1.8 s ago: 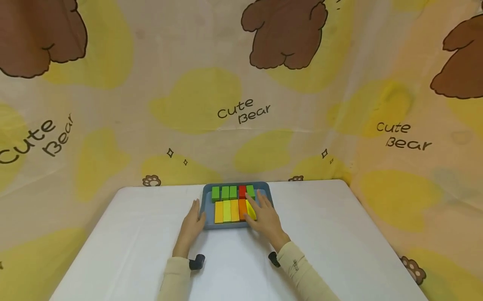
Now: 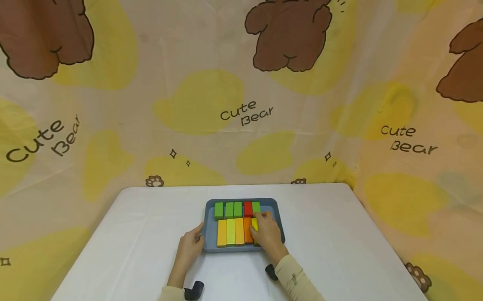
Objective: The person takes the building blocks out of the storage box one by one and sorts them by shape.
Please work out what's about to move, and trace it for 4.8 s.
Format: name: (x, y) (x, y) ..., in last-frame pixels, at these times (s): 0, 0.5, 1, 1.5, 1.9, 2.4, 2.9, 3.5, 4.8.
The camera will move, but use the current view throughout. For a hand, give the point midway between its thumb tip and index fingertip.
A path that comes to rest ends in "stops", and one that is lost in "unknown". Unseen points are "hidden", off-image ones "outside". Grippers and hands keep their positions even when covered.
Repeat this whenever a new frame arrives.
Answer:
long bright yellow block: (257, 229) (257, 229) (257, 229) (258, 230) (262, 224) (281, 209) (290, 212) stops
right hand: (249, 221) (250, 225) (250, 226) (250, 227) (255, 219) (274, 204) (282, 208) (283, 212) (248, 219)

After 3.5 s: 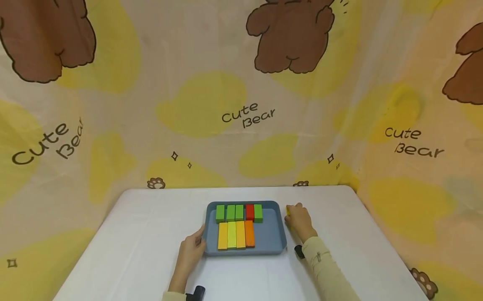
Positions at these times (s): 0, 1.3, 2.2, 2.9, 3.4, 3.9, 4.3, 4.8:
long dark orange block: (250, 233) (250, 233) (250, 234) (255, 228) (288, 208) (301, 214) stops
right hand: (285, 215) (250, 222) (244, 231) (248, 225) (282, 205) (296, 210) stops

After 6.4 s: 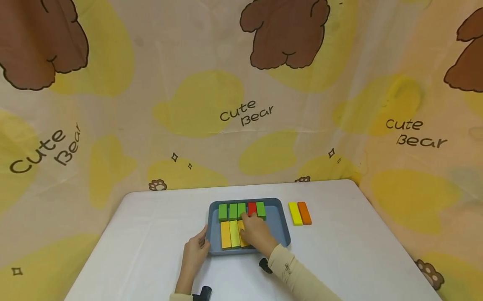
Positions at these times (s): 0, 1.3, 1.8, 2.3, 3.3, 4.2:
long amber block: (243, 233) (241, 232) (251, 225) (287, 208) (315, 213) (315, 213)
right hand: (238, 224) (236, 232) (244, 222) (280, 204) (309, 210) (309, 211)

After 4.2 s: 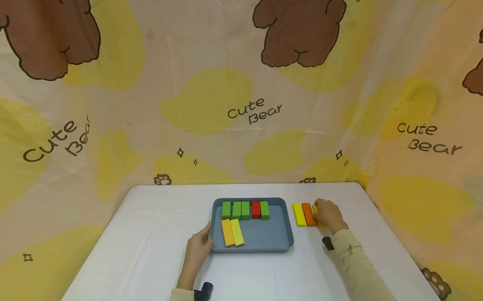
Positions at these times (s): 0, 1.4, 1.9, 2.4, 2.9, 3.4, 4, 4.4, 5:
long pale lime block: (237, 232) (237, 232) (234, 230) (235, 229) (237, 228) (263, 213) (314, 202) (325, 207) (329, 214)
right hand: (314, 212) (232, 228) (230, 231) (229, 232) (233, 229) (259, 210) (308, 200) (320, 204) (326, 211)

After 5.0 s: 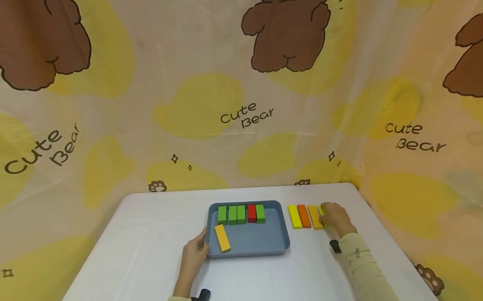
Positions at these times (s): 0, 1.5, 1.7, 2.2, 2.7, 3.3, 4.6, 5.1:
long amber block: (223, 237) (223, 237) (223, 237) (223, 237) (222, 237) (221, 237) (232, 229) (279, 211)
right hand: (320, 212) (280, 205) (261, 210) (230, 225) (218, 234) (217, 237) (228, 230) (274, 210)

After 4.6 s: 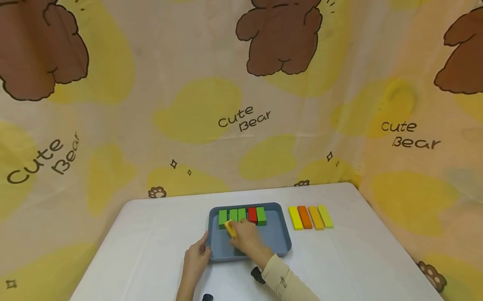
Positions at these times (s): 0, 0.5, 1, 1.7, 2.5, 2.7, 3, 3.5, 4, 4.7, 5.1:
long amber block: (232, 232) (279, 213) (322, 206) (333, 212) stops
right hand: (228, 233) (274, 212) (317, 206) (329, 211) (329, 212) (328, 211) (316, 206) (272, 203) (250, 212) (253, 216) (253, 217)

